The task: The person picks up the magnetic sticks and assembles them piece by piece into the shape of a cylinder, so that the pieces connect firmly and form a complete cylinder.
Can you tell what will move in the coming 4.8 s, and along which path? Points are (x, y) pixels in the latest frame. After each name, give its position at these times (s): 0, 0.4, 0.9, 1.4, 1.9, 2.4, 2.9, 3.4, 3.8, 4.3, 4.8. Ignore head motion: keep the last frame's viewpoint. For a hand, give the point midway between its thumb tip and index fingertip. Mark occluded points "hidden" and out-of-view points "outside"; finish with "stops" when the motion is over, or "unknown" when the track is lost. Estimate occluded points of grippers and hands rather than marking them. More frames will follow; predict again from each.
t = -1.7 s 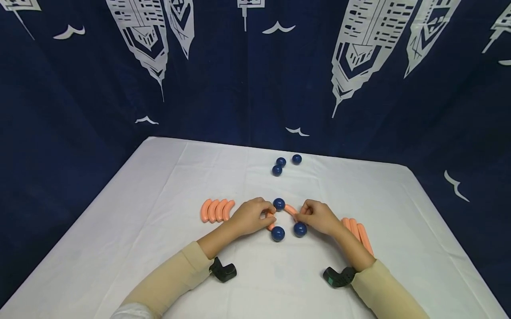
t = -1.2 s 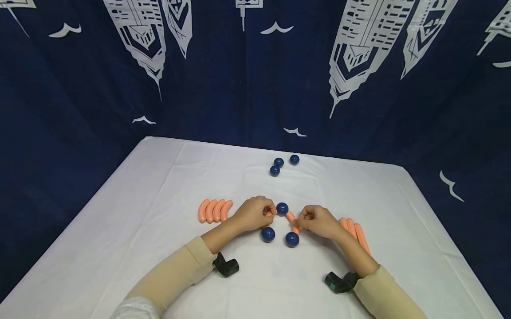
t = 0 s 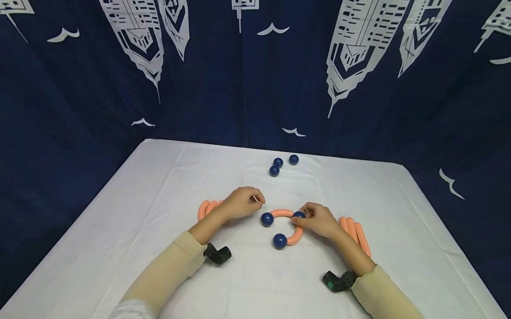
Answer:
curved orange magnetic stick: (224, 211) (224, 211) (225, 213) (228, 211) (238, 208) (254, 214) (259, 214) (263, 211) (264, 211) (263, 212) (263, 217)
left hand: (268, 204) (239, 195) (234, 206) (237, 211) (244, 211) (262, 215) (267, 214) (271, 210) (272, 209) (273, 206) (276, 204)

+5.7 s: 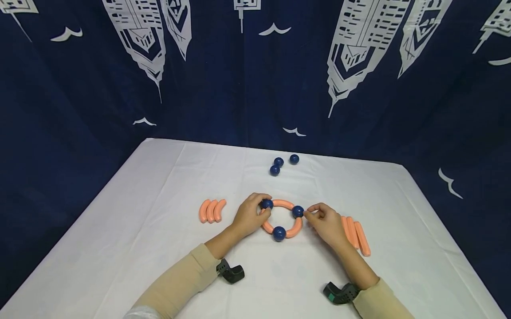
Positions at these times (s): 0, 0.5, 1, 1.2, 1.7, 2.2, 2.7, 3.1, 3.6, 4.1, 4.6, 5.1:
straight orange magnetic stick: (363, 238) (363, 238) (363, 238) (363, 238) (363, 239) (367, 241) (363, 235) (349, 231) (329, 227) (310, 224) (296, 222) (287, 219)
right hand: (312, 212) (339, 215) (367, 223) (369, 227) (367, 230) (369, 235) (368, 226) (356, 222) (337, 221) (317, 220) (303, 217) (293, 217)

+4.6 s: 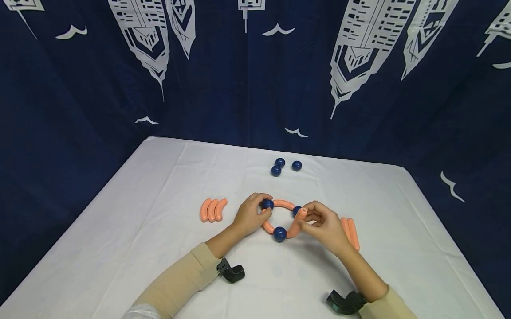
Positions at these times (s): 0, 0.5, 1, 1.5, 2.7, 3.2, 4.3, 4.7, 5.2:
curved orange magnetic stick: (267, 224) (267, 224) (267, 224) (267, 225) (264, 213) (266, 204) (276, 197) stops
straight orange magnetic stick: (297, 222) (288, 220) (287, 220) (287, 220) (287, 220) (275, 212) (268, 198) stops
left hand: (276, 204) (276, 204) (277, 204) (277, 204) (292, 231) (280, 221) (273, 206) stops
right hand: (305, 217) (294, 218) (290, 221) (301, 218) (301, 207) (302, 214) (298, 223) stops

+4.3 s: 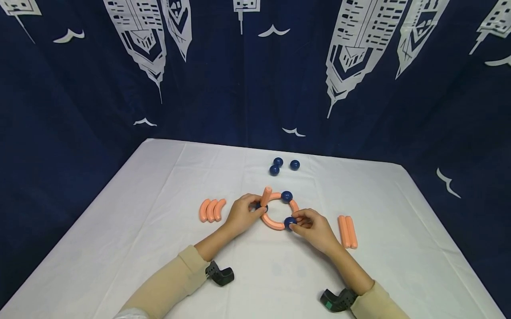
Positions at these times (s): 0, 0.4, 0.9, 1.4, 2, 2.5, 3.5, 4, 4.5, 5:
straight orange magnetic stick: (351, 232) (351, 232) (351, 232) (351, 232) (351, 232) (351, 232) (356, 231) (343, 219) (320, 213) (306, 211)
right hand: (296, 222) (295, 225) (295, 223) (309, 217) (339, 213) (355, 216) (359, 223) (347, 209) (324, 204) (312, 203)

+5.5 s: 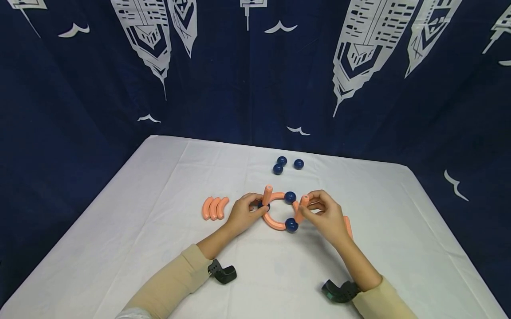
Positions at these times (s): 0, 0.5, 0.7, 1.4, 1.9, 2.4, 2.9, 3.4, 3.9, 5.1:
curved orange magnetic stick: (276, 196) (276, 196) (276, 196) (276, 195) (278, 196) (286, 199) (294, 203) stops
straight orange magnetic stick: (267, 196) (267, 195) (267, 195) (267, 195) (266, 192) (272, 189) (279, 185) stops
straight orange magnetic stick: (302, 210) (297, 210) (297, 210) (297, 210) (290, 212) (284, 214) (277, 211) stops
left hand: (273, 203) (273, 204) (273, 203) (272, 203) (271, 200) (276, 196) (283, 194) (282, 194) (270, 210) (279, 219)
right hand: (308, 204) (302, 205) (301, 208) (295, 224) (292, 228) (287, 231) (280, 226) (279, 225) (311, 222) (350, 222)

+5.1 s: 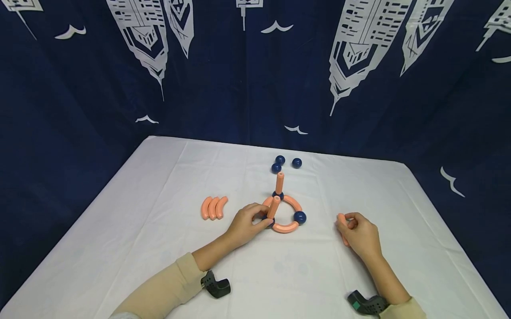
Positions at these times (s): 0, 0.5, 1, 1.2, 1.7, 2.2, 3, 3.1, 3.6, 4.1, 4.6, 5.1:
magnetic ball and curved stick assembly: (283, 214) (282, 213) (282, 214) (282, 214) (283, 214) (282, 214) (282, 214) (282, 214) (282, 214) (281, 214) (279, 211) (272, 207)
curved orange magnetic stick: (293, 203) (293, 202) (293, 203) (293, 203) (293, 203) (293, 203) (293, 203) (293, 203) (292, 202) (292, 202) (289, 200) (278, 194)
straight orange magnetic stick: (279, 183) (279, 183) (279, 183) (279, 183) (279, 183) (279, 184) (279, 184) (279, 184) (279, 184) (279, 183) (275, 181) (262, 181)
straight orange magnetic stick: (344, 229) (344, 228) (341, 225) (338, 225) (325, 222) (314, 209) (306, 205) (306, 204) (305, 204) (305, 204) (301, 200) (293, 190)
right hand: (347, 220) (346, 220) (345, 216) (342, 217) (332, 216) (322, 204) (312, 200) (311, 202) (303, 216) (302, 217) (302, 214) (297, 204)

